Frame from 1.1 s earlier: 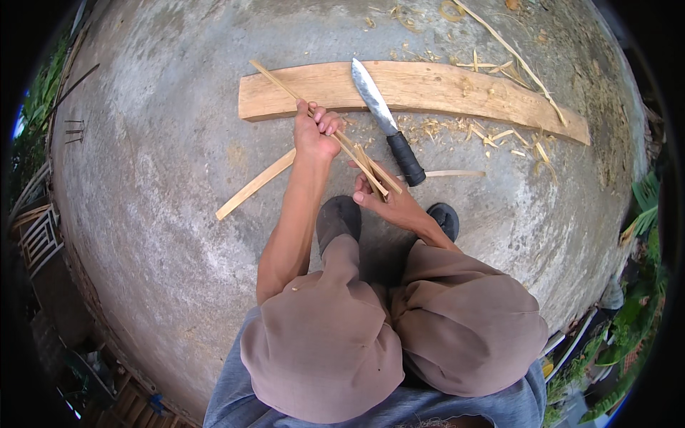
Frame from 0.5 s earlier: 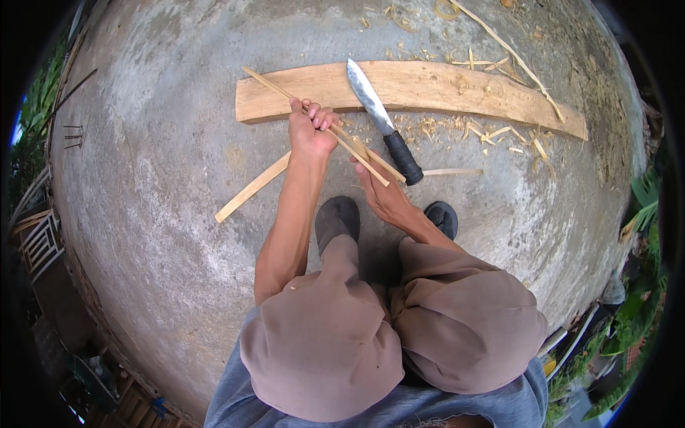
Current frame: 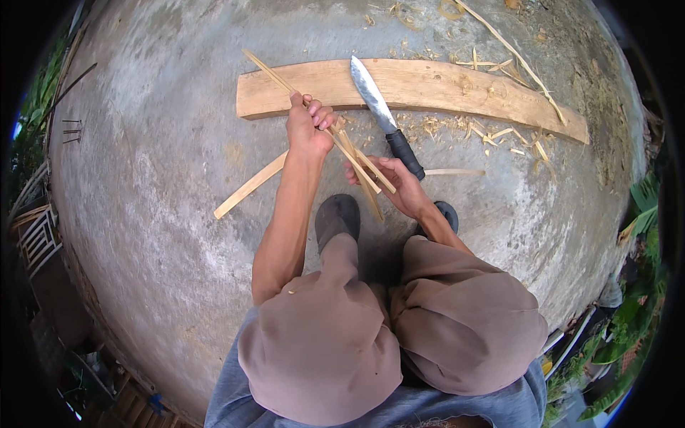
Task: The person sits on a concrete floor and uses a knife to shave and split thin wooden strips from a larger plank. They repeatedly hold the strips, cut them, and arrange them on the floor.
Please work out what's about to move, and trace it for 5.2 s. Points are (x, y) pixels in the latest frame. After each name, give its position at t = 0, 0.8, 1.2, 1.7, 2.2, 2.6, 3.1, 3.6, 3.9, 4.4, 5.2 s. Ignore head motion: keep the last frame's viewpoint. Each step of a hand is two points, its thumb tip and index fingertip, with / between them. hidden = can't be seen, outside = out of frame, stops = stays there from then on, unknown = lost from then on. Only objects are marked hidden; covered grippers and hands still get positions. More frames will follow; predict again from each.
pair of long thin wooden strips: (317, 116) (330, 121) (335, 114) (334, 97) (331, 102) (325, 96) (358, 60) (348, 68) (337, 73) (317, 97) (318, 97)
bunch of short flat wooden slats: (360, 171) (370, 171) (373, 159) (379, 160) (379, 165) (387, 164) (407, 123) (400, 127) (396, 132) (368, 153) (361, 151)
left hand: (290, 94)/(307, 101) (304, 97)/(321, 104) (307, 89)/(326, 96) (314, 80)/(335, 90) (316, 91)/(336, 103) (317, 90)/(340, 102) (383, 137)/(386, 135) (386, 146)/(387, 132) (382, 151)/(384, 135) (311, 81)/(338, 90) (317, 78)/(332, 100)
right hand: (379, 155)/(347, 161) (384, 147)/(346, 170) (385, 141)/(354, 159) (381, 177)/(372, 157) (378, 192)/(377, 171) (379, 179)/(395, 172) (389, 142)/(392, 137) (393, 136)/(394, 130) (390, 142)/(393, 136) (368, 159)/(377, 155) (360, 173)/(358, 166)

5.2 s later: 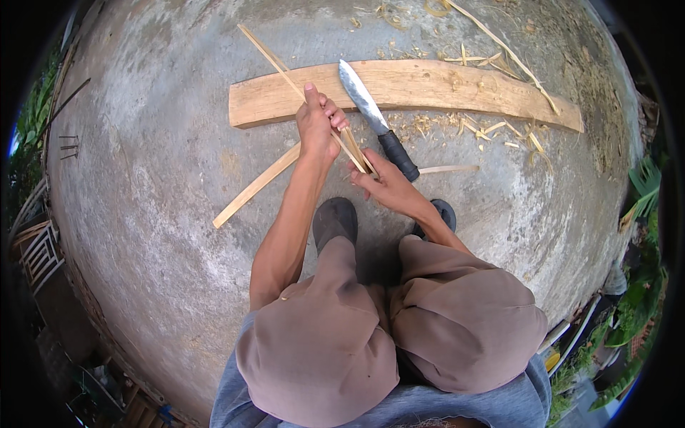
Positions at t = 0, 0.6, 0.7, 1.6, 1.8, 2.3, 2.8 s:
pair of long thin wooden strips: (308, 102) (309, 103) (308, 103) (308, 102) (313, 113) (322, 120) (313, 115)
right hand: (354, 175)/(352, 168) (351, 175)/(351, 167) (352, 175)/(356, 172) (351, 169)/(351, 173) (372, 152)/(345, 164) (357, 161)/(339, 161) (371, 157)/(344, 165)

